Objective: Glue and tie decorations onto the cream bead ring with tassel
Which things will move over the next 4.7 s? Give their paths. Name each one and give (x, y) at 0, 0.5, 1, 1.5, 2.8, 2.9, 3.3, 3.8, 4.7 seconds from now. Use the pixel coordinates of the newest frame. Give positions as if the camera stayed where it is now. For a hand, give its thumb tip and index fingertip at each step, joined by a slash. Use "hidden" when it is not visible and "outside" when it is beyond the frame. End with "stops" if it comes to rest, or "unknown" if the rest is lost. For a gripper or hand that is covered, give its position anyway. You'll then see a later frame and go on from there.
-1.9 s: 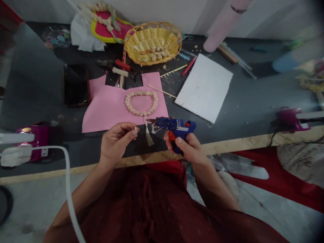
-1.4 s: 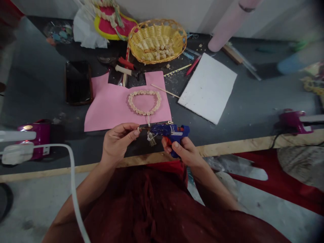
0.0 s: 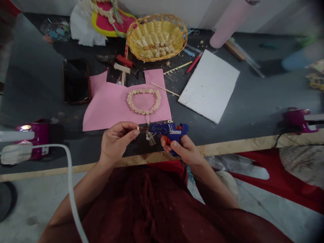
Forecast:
blue hot glue gun: (170, 130) (189, 123) (218, 93) (211, 96) stops
small cream bead: (138, 128) (145, 122) (147, 121) stops
left hand: (139, 131)/(137, 126) (145, 125)/(147, 122) (148, 122)/(149, 120) stops
right hand: (172, 142)/(165, 143) (190, 131)/(181, 131) (223, 91)/(212, 103) (205, 107)/(207, 107) (150, 136)/(153, 136) stops

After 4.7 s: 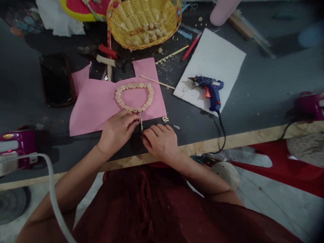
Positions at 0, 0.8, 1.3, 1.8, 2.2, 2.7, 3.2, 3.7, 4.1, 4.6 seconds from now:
left hand: (138, 120)/(141, 120) (139, 121)/(140, 119) (139, 121)/(140, 119) (136, 123)/(140, 120) (134, 136)/(143, 127) (133, 136)/(143, 128) (133, 137)/(142, 128) stops
right hand: (143, 135)/(146, 135) (143, 135)/(146, 135) (142, 137)/(146, 136) (142, 137)/(146, 136) (146, 135)/(148, 132) (145, 122)/(144, 119) (145, 124)/(143, 121) (146, 125)/(143, 122) (148, 130)/(142, 124) (149, 130)/(142, 123)

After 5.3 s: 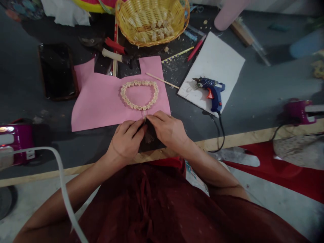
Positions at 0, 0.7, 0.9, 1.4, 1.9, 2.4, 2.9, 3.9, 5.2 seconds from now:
blue hot glue gun: (213, 88) (213, 88) (213, 88) (213, 88) (213, 88) (213, 88) (213, 88) (220, 85) (181, 136)
left hand: (139, 136)/(146, 126) (139, 137)/(147, 128) (139, 139)/(148, 131) (138, 123)/(140, 118) (152, 129)/(156, 122) (148, 133)/(152, 128) (162, 128)/(166, 124) (181, 142)/(182, 141) (146, 133)/(143, 127)
right hand: (153, 123)/(146, 117) (155, 123)/(147, 116) (156, 125)/(148, 118) (150, 137)/(144, 133) (178, 113)/(171, 116) (164, 152)/(163, 149) (192, 114)/(184, 111) (221, 94)/(221, 96) (187, 143)/(178, 139)

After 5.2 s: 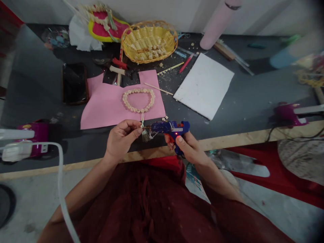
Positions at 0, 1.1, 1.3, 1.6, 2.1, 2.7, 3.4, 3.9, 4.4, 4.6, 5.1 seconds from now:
blue hot glue gun: (171, 130) (171, 129) (176, 125) (205, 95) stops
small cream bead: (142, 126) (142, 126) (140, 126) (138, 121) (142, 119) stops
left hand: (143, 129)/(140, 125) (143, 129)/(141, 126) (140, 128)/(139, 125) (137, 122)/(138, 120) (141, 118)/(143, 118) (142, 118)/(142, 118) (141, 119)/(142, 117) (142, 119)/(143, 118) (142, 119)/(143, 118) (142, 119)/(143, 118) (136, 135)/(147, 131)
right hand: (177, 137)/(170, 135) (176, 137)/(170, 136) (182, 130)/(175, 128) (209, 93)/(203, 103) (200, 104)/(199, 105) (145, 140)/(143, 139) (146, 140)/(143, 140) (146, 140)/(144, 140) (146, 140)/(144, 140) (145, 140)/(144, 140) (152, 139)/(148, 139)

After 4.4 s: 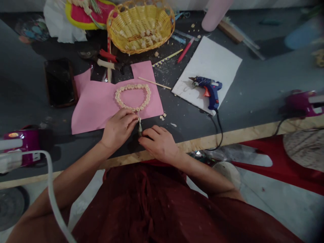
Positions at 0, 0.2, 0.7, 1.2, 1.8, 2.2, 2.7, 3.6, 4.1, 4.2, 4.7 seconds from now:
small cream bead: (161, 117) (161, 117) (161, 117) (161, 118) (152, 117) (139, 119) stops
left hand: (137, 119)/(139, 118) (137, 119)/(138, 118) (132, 137)/(143, 131) (134, 141)/(145, 137) (135, 141)/(144, 136) (135, 141)/(144, 136) (135, 141)/(144, 136) (136, 141)/(144, 136) (132, 140)/(145, 139) (130, 141)/(145, 139) (130, 141)/(142, 137)
right hand: (142, 141)/(141, 141) (142, 142)/(141, 141) (149, 141)/(144, 140) (162, 118)/(160, 116) (152, 117)/(151, 117) (139, 120)/(139, 118) (138, 120)/(139, 118) (140, 120)/(140, 117) (183, 118)/(174, 114) (183, 120)/(174, 116) (220, 92)/(224, 88)

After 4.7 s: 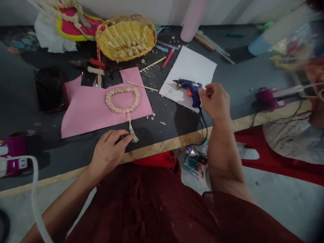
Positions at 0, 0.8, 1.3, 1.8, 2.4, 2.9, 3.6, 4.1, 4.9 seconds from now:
blue hot glue gun: (192, 88) (201, 83) (187, 98) (163, 115) (152, 119) (151, 119) (160, 111) (191, 85) (185, 85)
small cream bead: (154, 115) (154, 115) (154, 115) (154, 115) (154, 115) (154, 115) (154, 115) (154, 115) (145, 118)
left hand: (121, 141)/(133, 135) (122, 137)/(135, 129) (131, 140)/(136, 130) (131, 143)/(134, 132) stops
right hand: (200, 91)/(203, 88) (203, 88)/(203, 93) (183, 110)/(184, 106) (161, 128)/(159, 122) (152, 130)/(151, 130) (151, 130)/(150, 129) (165, 116)/(160, 117) (194, 83)/(197, 90) (145, 118)/(146, 118)

